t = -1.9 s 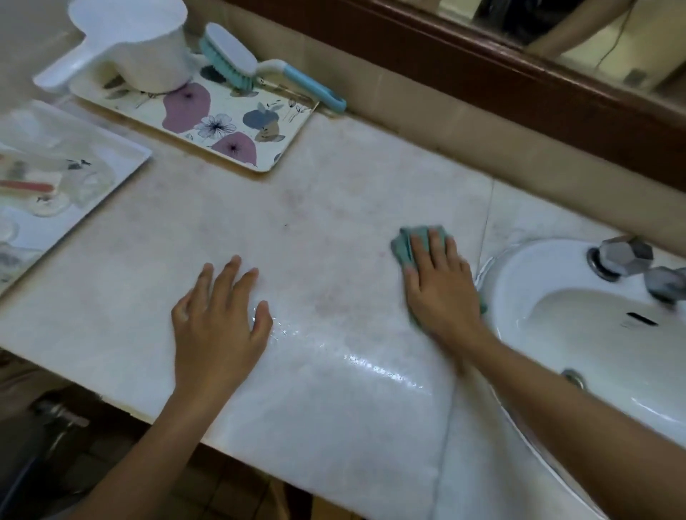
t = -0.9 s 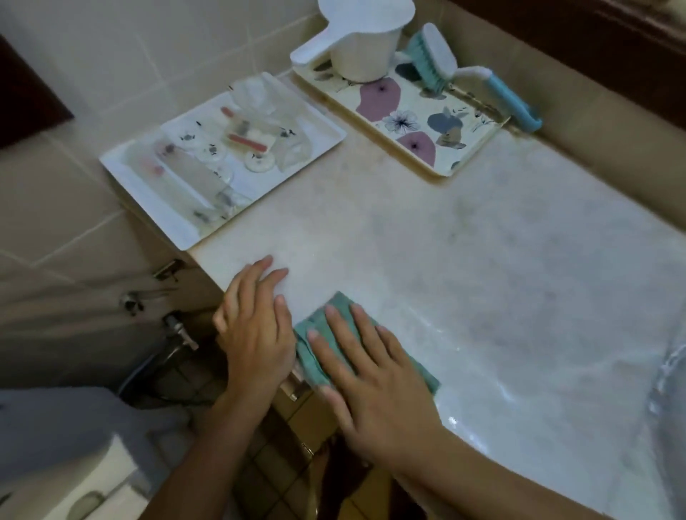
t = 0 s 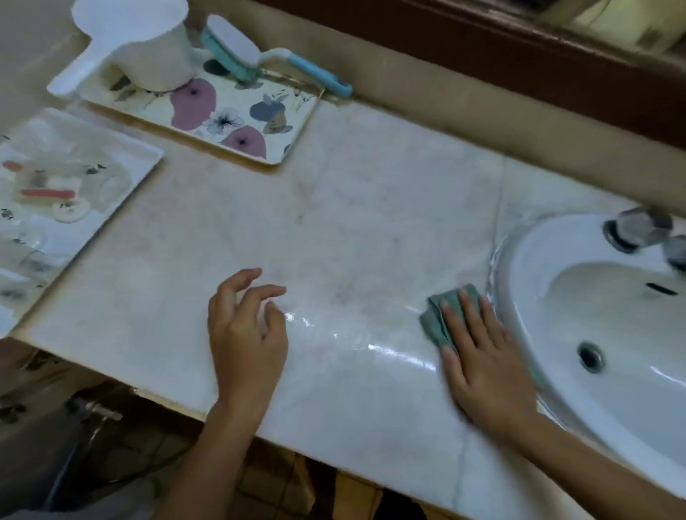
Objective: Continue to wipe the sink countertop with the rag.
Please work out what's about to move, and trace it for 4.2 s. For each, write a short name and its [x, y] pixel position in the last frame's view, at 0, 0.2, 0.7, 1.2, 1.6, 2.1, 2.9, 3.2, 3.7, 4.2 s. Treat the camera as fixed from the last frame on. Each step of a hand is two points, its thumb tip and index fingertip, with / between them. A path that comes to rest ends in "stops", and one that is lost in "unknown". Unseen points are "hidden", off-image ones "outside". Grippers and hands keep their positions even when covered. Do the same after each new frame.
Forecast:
green rag: [466, 327] [412, 295] [441, 173] [446, 309] [544, 469] outside outside outside outside outside
left hand: [268, 307]/[283, 293] [339, 254]/[350, 234] [352, 237]/[350, 217] [355, 239]/[351, 217] [357, 239]/[345, 219] outside outside outside outside outside/[587, 503]
right hand: [448, 345]/[450, 302] [388, 288]/[402, 249] [429, 165]/[442, 144] [433, 305]/[451, 267] [549, 503]/[551, 445] outside outside outside outside outside

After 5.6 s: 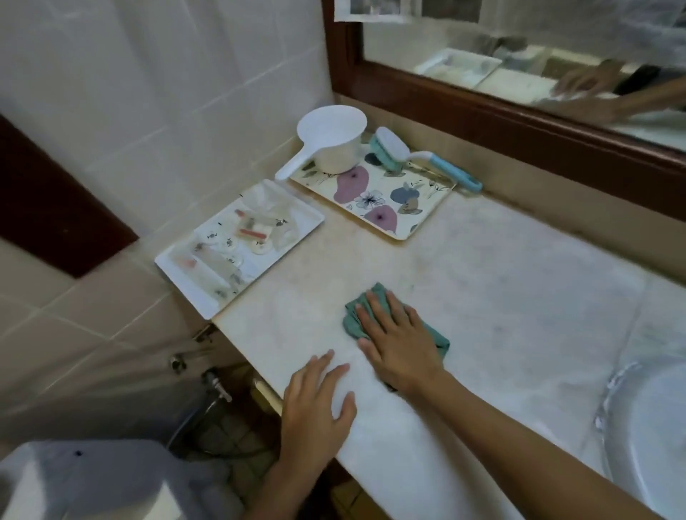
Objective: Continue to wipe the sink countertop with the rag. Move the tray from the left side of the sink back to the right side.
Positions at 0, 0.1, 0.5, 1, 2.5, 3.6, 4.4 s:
green rag: [389, 330] [379, 325] [377, 338] stops
white tray of toiletries: [240, 247] [240, 247] [240, 247] [230, 248] outside outside hidden
left hand: [349, 393]/[348, 369] [332, 381]/[336, 360] [201, 315]/[198, 301] [184, 283]/[180, 268] outside outside outside
right hand: [361, 335]/[361, 299] [352, 332]/[349, 296] [310, 232]/[312, 229] [301, 202]/[301, 205] unknown

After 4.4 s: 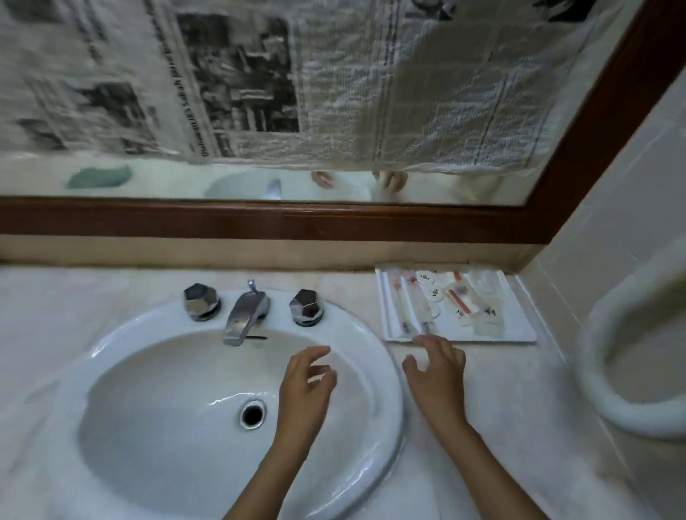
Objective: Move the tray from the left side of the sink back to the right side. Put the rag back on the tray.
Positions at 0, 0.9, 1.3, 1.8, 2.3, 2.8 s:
left hand: [332, 372]/[334, 349] outside outside outside outside outside
right hand: [410, 357]/[412, 339] outside outside outside outside outside

